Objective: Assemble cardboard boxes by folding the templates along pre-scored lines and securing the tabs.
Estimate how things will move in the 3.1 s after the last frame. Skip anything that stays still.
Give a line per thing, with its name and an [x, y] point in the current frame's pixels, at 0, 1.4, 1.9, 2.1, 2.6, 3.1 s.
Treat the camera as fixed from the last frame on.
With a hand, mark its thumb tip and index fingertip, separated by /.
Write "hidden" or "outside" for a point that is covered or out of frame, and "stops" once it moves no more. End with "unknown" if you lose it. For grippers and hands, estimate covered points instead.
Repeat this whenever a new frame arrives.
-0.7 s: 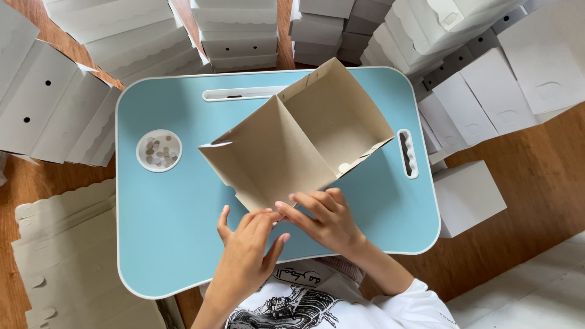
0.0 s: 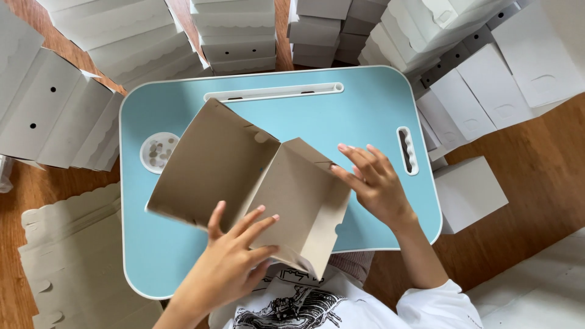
open cardboard box with brown interior: [256, 187] [257, 164] [259, 168] [255, 168] [252, 172] [315, 191]
left hand: [264, 261]/[275, 256] [330, 199]/[334, 194] [338, 202]/[340, 202] [335, 204]/[337, 202] [319, 219]/[326, 213] [282, 264]/[310, 284]
right hand: [359, 163]/[335, 166] [334, 199]/[336, 204] [347, 197]/[345, 206] [342, 199]/[343, 205] [337, 208]/[350, 197] [386, 195]/[401, 159]

